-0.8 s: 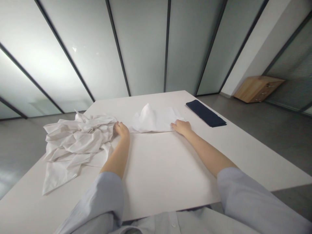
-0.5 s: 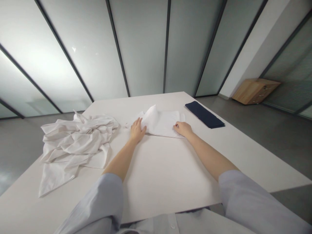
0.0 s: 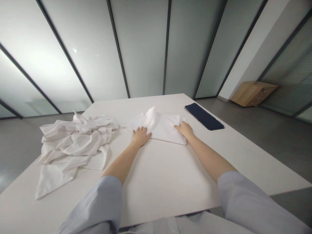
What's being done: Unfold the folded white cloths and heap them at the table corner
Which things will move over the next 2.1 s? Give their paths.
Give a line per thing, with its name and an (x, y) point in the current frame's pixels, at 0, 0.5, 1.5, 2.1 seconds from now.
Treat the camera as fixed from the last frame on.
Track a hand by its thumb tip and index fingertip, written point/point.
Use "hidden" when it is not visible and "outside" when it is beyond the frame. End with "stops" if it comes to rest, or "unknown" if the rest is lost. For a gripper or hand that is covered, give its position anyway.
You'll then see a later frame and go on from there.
white cloth: (160, 126) (158, 125) (155, 129) (159, 137)
left hand: (151, 133)/(148, 131) (153, 135)/(151, 120) unknown
right hand: (175, 126)/(179, 126) (160, 137)/(157, 139) (176, 124)/(179, 124) (164, 125)/(161, 132)

